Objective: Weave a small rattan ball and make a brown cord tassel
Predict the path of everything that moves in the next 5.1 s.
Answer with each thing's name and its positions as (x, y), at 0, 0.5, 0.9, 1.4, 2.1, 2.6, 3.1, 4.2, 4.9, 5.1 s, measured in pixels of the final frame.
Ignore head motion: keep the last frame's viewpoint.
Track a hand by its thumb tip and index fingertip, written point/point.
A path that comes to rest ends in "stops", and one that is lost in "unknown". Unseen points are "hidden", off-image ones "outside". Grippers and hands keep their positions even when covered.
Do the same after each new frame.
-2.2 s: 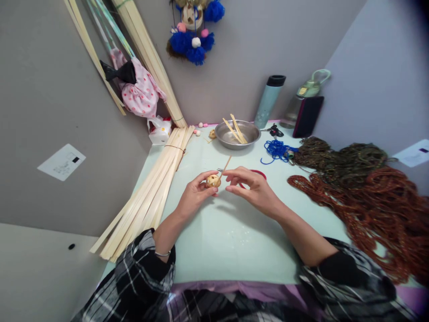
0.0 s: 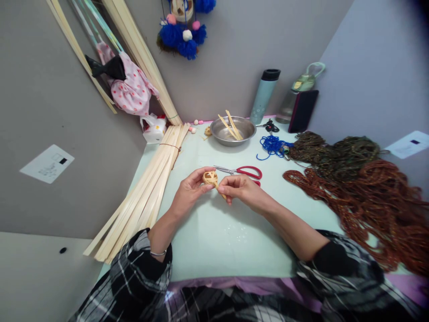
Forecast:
small woven rattan ball: (210, 179) (210, 177) (205, 175) (209, 177) (219, 186) (227, 194) (220, 185) (214, 181) stops
left hand: (215, 185)/(215, 171) (214, 184)/(213, 169) (210, 180)/(208, 165) (214, 183)/(213, 169) (221, 189)/(219, 179) (227, 197)/(227, 188) (219, 187)/(222, 175) (220, 190)/(215, 174) (214, 186)/(212, 173) (216, 189)/(215, 174)
right hand: (216, 188)/(222, 195) (213, 184)/(220, 192) (215, 185)/(216, 189) (214, 184)/(219, 190) (221, 173)/(220, 177) (226, 170)/(229, 174) (224, 172)/(221, 177) (224, 178)/(224, 176) (220, 182)/(220, 181) (219, 181)/(218, 184)

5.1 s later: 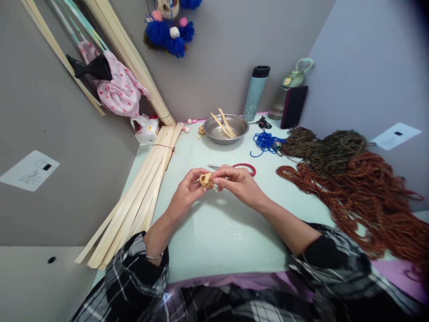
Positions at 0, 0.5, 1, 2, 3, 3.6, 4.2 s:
small woven rattan ball: (206, 181) (205, 182) (208, 182) (210, 187) (192, 170) (187, 169) (192, 172)
red-handled scissors: (240, 167) (240, 167) (240, 167) (240, 167) (228, 159) (217, 174) (218, 178)
left hand: (210, 188)/(208, 174) (214, 186)/(209, 178) (213, 188)/(211, 176) (207, 177)/(215, 181) (191, 173)/(194, 162) (184, 171)/(187, 161) (191, 174)/(194, 161)
right hand: (212, 181)/(211, 183) (208, 181)/(210, 185) (213, 176)/(214, 181) (219, 167)/(221, 175) (231, 166)/(229, 155) (222, 179)/(212, 163) (221, 181)/(211, 168)

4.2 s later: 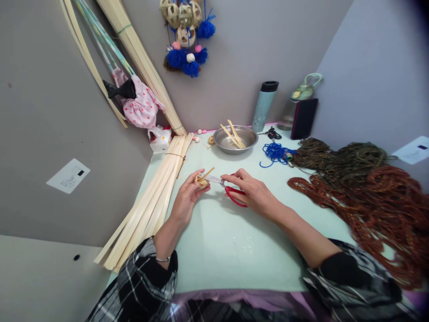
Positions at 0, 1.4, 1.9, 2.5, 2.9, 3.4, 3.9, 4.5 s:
small woven rattan ball: (202, 181) (212, 188) (213, 187) (207, 183) (211, 186) (218, 192) (215, 186) (201, 180)
red-handled scissors: (229, 188) (231, 197) (231, 191) (231, 188) (236, 181) (243, 178) (243, 178) (244, 168)
left hand: (202, 182)/(204, 170) (216, 192)/(218, 179) (215, 191)/(217, 178) (211, 187)/(206, 174) (217, 194)/(211, 179) (223, 200)/(220, 186) (220, 194)/(214, 181) (209, 186)/(201, 175)
right hand: (230, 190)/(221, 178) (224, 210)/(216, 185) (223, 196)/(220, 185) (224, 193)/(224, 180) (232, 185)/(229, 174) (220, 200)/(215, 185) (222, 189)/(219, 180) (245, 175)/(245, 166)

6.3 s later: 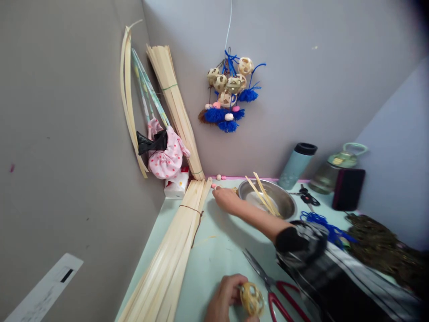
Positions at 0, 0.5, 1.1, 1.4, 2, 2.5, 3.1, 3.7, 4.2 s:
small woven rattan ball: hidden (254, 301) (250, 299) (257, 306) (212, 262) (206, 260) (213, 261) (217, 262) (218, 263)
rattan strip scraps: (208, 238) (208, 238) (213, 254) (216, 263) (227, 252) (227, 252) (215, 318) outside outside
right hand: (213, 203)/(214, 198) (217, 189)/(217, 190) (211, 227)/(204, 228) (220, 237)/(218, 240) (240, 232)/(234, 234) (253, 232)/(247, 233) (221, 309)/(219, 313) (284, 320)/outside outside

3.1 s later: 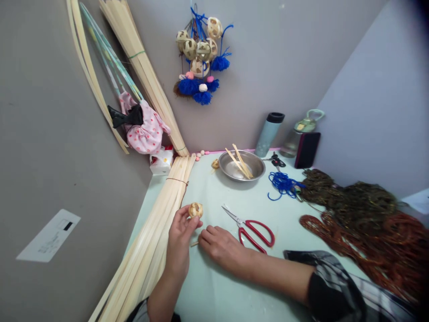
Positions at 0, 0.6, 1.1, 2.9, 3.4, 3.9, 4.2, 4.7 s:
small woven rattan ball: (196, 211) (199, 212) (200, 213) (204, 216) (223, 220) (234, 190) stops
rattan strip scraps: (196, 242) (259, 246) (226, 254) hidden hidden hidden hidden hidden
blue cord bundle: (284, 184) (284, 184) (284, 184) (284, 184) (284, 184) (292, 184) (291, 194) (291, 194)
left hand: (198, 215)/(192, 207) (194, 213)/(202, 209) (195, 213)/(202, 211) (199, 217)/(205, 213) (224, 222)/(217, 212) (238, 194)/(233, 185) (235, 194)/(233, 187) (233, 193)/(231, 186)
right hand: (205, 245)/(204, 247) (246, 238)/(248, 247) (226, 249)/(223, 255) outside (307, 205)/(299, 205) (295, 174)/(293, 177) (353, 157)/(350, 168) (386, 184)/(382, 190)

